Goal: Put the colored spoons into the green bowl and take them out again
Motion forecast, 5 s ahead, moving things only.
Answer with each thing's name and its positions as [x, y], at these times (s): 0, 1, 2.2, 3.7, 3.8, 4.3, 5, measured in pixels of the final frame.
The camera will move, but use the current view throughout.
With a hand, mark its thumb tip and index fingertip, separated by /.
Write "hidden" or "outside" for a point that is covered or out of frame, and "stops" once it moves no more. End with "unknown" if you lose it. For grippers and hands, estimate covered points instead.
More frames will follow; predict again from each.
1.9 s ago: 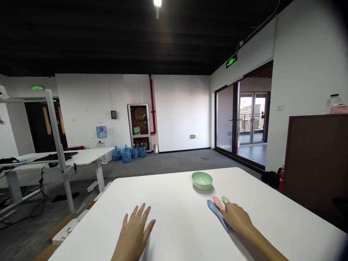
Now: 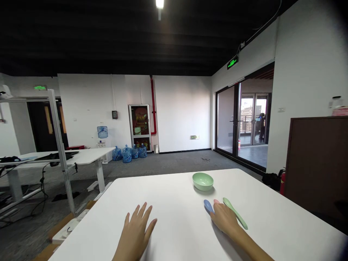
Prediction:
blue plastic spoon: [210, 210] [198, 211] [200, 217] stops
pink plastic spoon: [216, 202] [216, 202] [216, 202] [216, 202] [216, 202] [224, 213] [207, 179]
right hand: [217, 212]/[215, 215] [201, 213]/[203, 219] [216, 203]/[217, 190] [221, 202]/[227, 215] [220, 205]/[225, 216] [225, 216]/[221, 209] [212, 182]/[213, 185]

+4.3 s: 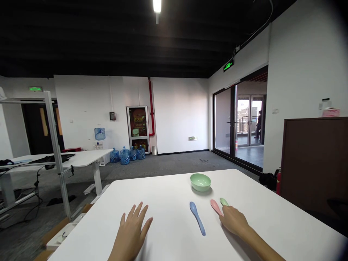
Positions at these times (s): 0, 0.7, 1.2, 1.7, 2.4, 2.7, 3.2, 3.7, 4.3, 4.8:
pink plastic spoon: [219, 212] [203, 179] [199, 183] [201, 184] [204, 186] [204, 186] [204, 186] [204, 186] [203, 185] [210, 186]
right hand: [221, 215]/[218, 209] [209, 182]/[210, 185] [200, 183]/[203, 181] unknown

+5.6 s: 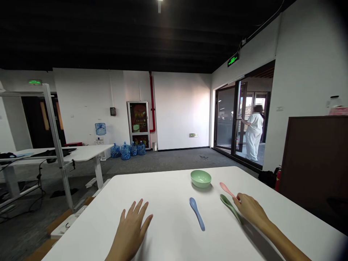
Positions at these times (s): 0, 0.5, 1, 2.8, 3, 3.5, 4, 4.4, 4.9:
pink plastic spoon: [231, 194] [237, 203] [236, 205] [239, 207] stops
green plastic spoon: [232, 208] [232, 208] [232, 208] hidden [218, 209] stops
right hand: [236, 197]/[239, 207] [244, 207]/[246, 217] [244, 210]/[245, 219] unknown

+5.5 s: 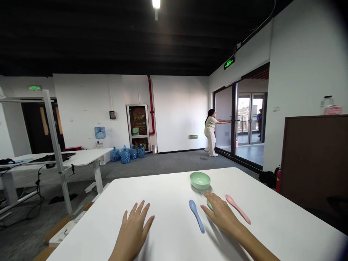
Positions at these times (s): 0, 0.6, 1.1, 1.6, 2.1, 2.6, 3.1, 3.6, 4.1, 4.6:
pink plastic spoon: [238, 208] [238, 208] [234, 204] [221, 188] [203, 179] [202, 183] stops
right hand: [203, 206]/[204, 194] [229, 197]/[232, 203] [243, 209]/[241, 215] [224, 189]/[227, 197] [202, 177]/[206, 180] [202, 183]/[204, 181] [203, 177]/[205, 180] [211, 194]/[211, 188] [214, 206]/[215, 199] [214, 203]/[214, 197]

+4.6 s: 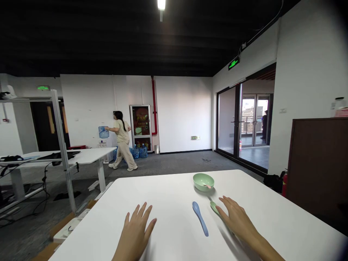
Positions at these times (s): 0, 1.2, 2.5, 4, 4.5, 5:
blue plastic spoon: [200, 217] [200, 217] [200, 217] [200, 217] [197, 212] [210, 200]
pink plastic spoon: [208, 186] [205, 185] [201, 205] [204, 211] [205, 216] [205, 216]
right hand: [218, 207]/[218, 200] [205, 184]/[207, 182] [208, 209]/[209, 218] [208, 210]/[210, 225] [204, 219]/[200, 216] [214, 205]/[217, 214]

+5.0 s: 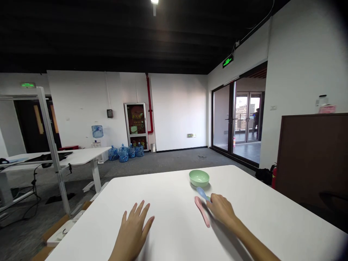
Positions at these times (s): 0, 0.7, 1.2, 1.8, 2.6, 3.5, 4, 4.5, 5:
blue plastic spoon: [205, 196] [225, 202] [225, 202] [228, 206] stops
right hand: [209, 200]/[212, 208] [232, 205]/[232, 210] [233, 205]/[232, 211] [226, 198]/[229, 205] [200, 210]/[202, 197] [200, 212]/[202, 200] stops

